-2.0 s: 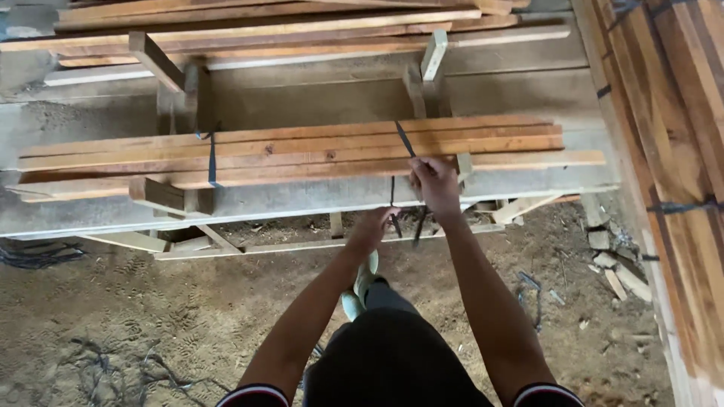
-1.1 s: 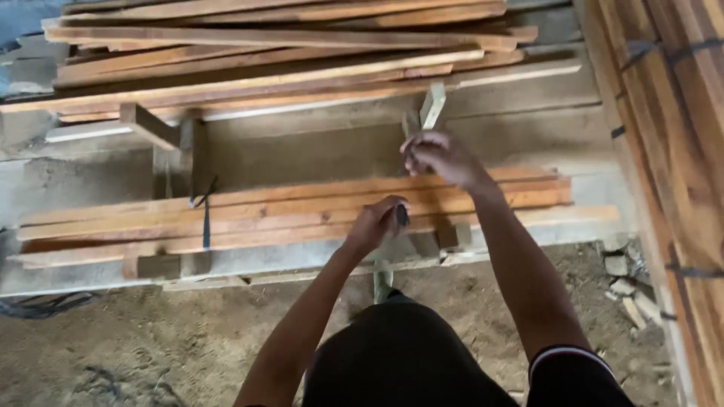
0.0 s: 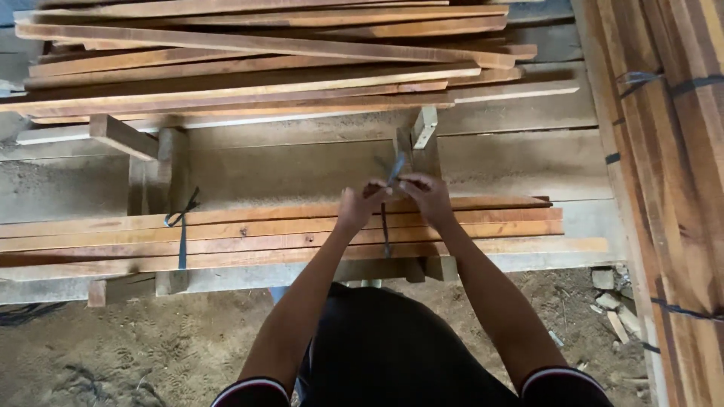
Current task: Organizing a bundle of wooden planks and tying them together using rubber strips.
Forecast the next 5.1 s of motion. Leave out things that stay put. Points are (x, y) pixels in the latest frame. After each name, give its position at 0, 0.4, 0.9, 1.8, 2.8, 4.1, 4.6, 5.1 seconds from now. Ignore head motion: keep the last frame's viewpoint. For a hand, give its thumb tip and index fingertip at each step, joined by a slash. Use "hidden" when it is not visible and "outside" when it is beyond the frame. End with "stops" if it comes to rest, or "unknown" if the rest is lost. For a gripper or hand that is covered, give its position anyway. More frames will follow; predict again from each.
left hand: (398, 185)/(381, 187) (396, 194)/(393, 191) (396, 205)/(394, 204) (403, 176)/(400, 188) (393, 198)/(389, 204) (390, 185)/(384, 195) (391, 191)/(386, 201) (389, 198)/(382, 196)
right hand: (399, 188)/(403, 180) (398, 193)/(397, 190) (405, 192)/(410, 195) (400, 204)/(398, 199) (393, 184)/(395, 192) (398, 186)/(397, 184) (400, 178)/(401, 180) (407, 181)/(413, 183)

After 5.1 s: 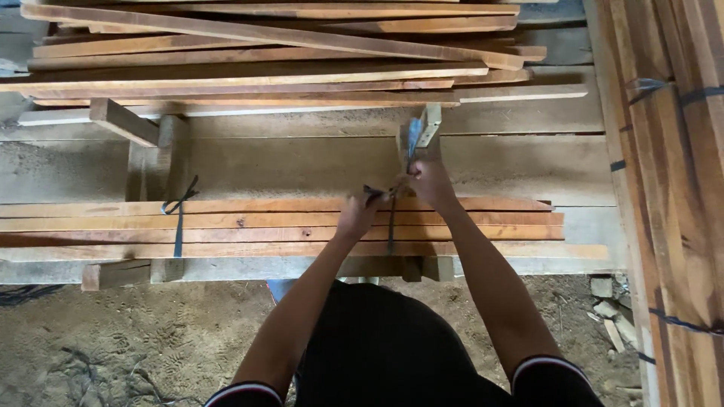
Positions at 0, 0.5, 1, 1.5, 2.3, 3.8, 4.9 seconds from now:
black rubber strip: (394, 197) (394, 193) (388, 188) (392, 204) (378, 195) (381, 201) (382, 203)
left hand: (388, 197)/(381, 195) (392, 170)/(393, 196) (389, 196)/(391, 215) (396, 203)/(394, 214) (383, 192)/(386, 210) (382, 199)/(385, 213) (385, 203)/(388, 207)
right hand: (407, 180)/(414, 182) (400, 143)/(390, 160) (389, 146)/(391, 152) (369, 176)/(374, 177) (373, 150)/(375, 166) (368, 160)/(371, 179) (367, 164)/(370, 178)

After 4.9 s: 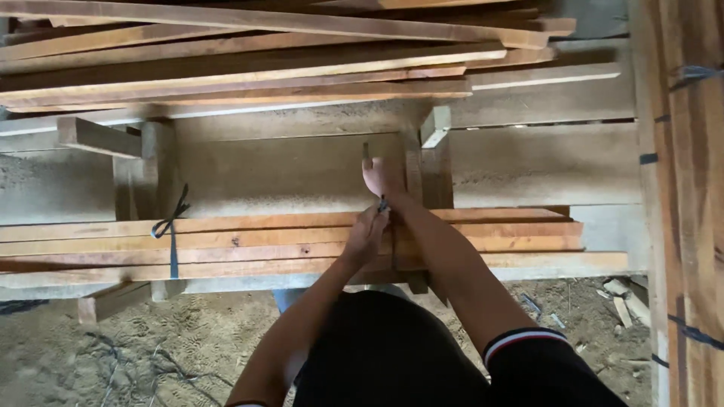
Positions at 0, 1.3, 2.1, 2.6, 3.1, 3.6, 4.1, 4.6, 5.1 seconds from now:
black rubber strip: (385, 207) (392, 206) (397, 216) (394, 224) (398, 220) (399, 224) (404, 220) stops
left hand: (387, 214)/(391, 215) (397, 212)/(399, 219) (388, 189)/(389, 193) (384, 182)/(389, 194) (387, 210)/(387, 203) (397, 194)/(396, 209) (406, 210)/(399, 204) (403, 211)/(399, 203) (405, 209)/(395, 211)
right hand: (367, 162)/(371, 176) (374, 172)/(383, 181) (427, 178)/(434, 155) (409, 235)/(387, 215) (413, 227)/(390, 207) (420, 234)/(404, 212) (429, 205)/(420, 167) (396, 178)/(399, 138) (405, 220)/(402, 206)

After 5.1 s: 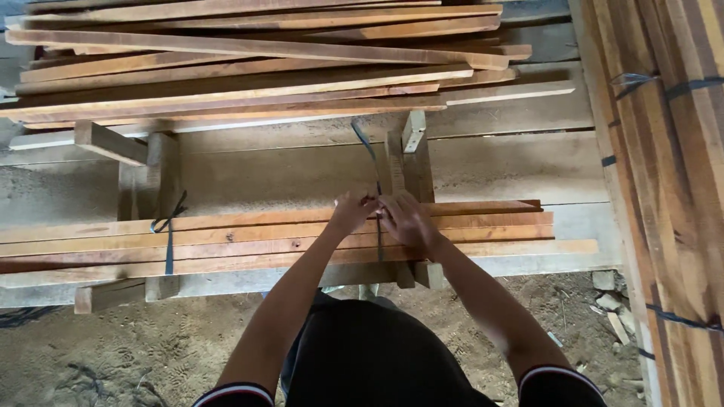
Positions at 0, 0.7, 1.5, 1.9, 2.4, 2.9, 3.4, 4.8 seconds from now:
bundle of wooden planks: (284, 237) (284, 237) (284, 237) (284, 237) (284, 237) (284, 237) (284, 237) (278, 256)
left hand: (381, 203)/(373, 206) (376, 210)/(375, 200) (375, 205)/(359, 196) (382, 203)/(373, 198) (376, 200)/(374, 201) (374, 215)/(369, 216) (375, 209)/(372, 217) (238, 254)/(225, 234)
right hand: (380, 209)/(377, 196) (380, 202)/(373, 190) (380, 198)/(383, 204) (378, 194)/(381, 198) (375, 185)/(384, 195) (376, 179)/(364, 164) (372, 172)/(378, 170) (341, 239)/(354, 220)

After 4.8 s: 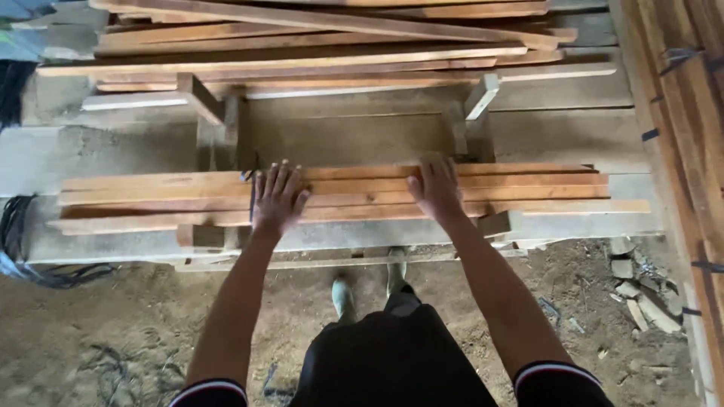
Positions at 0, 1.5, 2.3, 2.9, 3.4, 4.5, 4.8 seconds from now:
bundle of wooden planks: (345, 196) (328, 153) (329, 151) (329, 156) (326, 155) (336, 153) (342, 153)
black rubber strip: hidden (436, 169) (453, 147) (435, 175) hidden hidden (441, 152)
left hand: (310, 191)/(299, 170) (250, 159)/(251, 133) (326, 165)/(328, 137) (275, 174)/(271, 142) (273, 172)/(269, 145) (387, 165)/(386, 139) (391, 164)/(391, 138)
right hand: (409, 176)/(421, 161) (426, 164)/(429, 128) (356, 160)/(349, 133) (417, 168)/(419, 138) (416, 166)/(418, 141) (422, 160)/(415, 135) (494, 161)/(488, 135)

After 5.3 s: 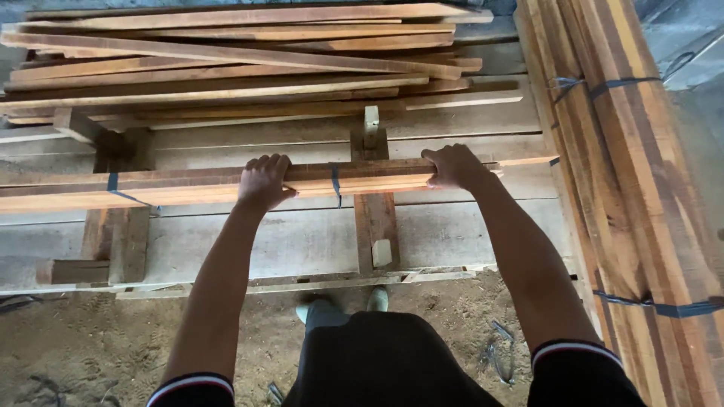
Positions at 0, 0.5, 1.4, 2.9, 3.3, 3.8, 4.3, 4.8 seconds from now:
bundle of wooden planks: (224, 183) (226, 185) (231, 186) (241, 185) (242, 187) (236, 187) (242, 189) (191, 183)
black rubber strip: (336, 180) hidden hidden (337, 173) (335, 174) (329, 178) (308, 177) (226, 174)
left hand: (291, 194)/(284, 168) (357, 191)/(362, 159) (358, 192)/(361, 163) (198, 203)/(185, 174) (197, 202)/(185, 174) (188, 203)/(181, 179) (92, 214)/(77, 182) (66, 211)/(51, 181)
right hand: (431, 185)/(424, 158) (436, 182)/(430, 153) (434, 187)/(426, 160) (293, 192)/(294, 168) (292, 194)/(299, 169) (284, 198)/(293, 173) (175, 203)/(180, 180) (126, 204)/(138, 178)

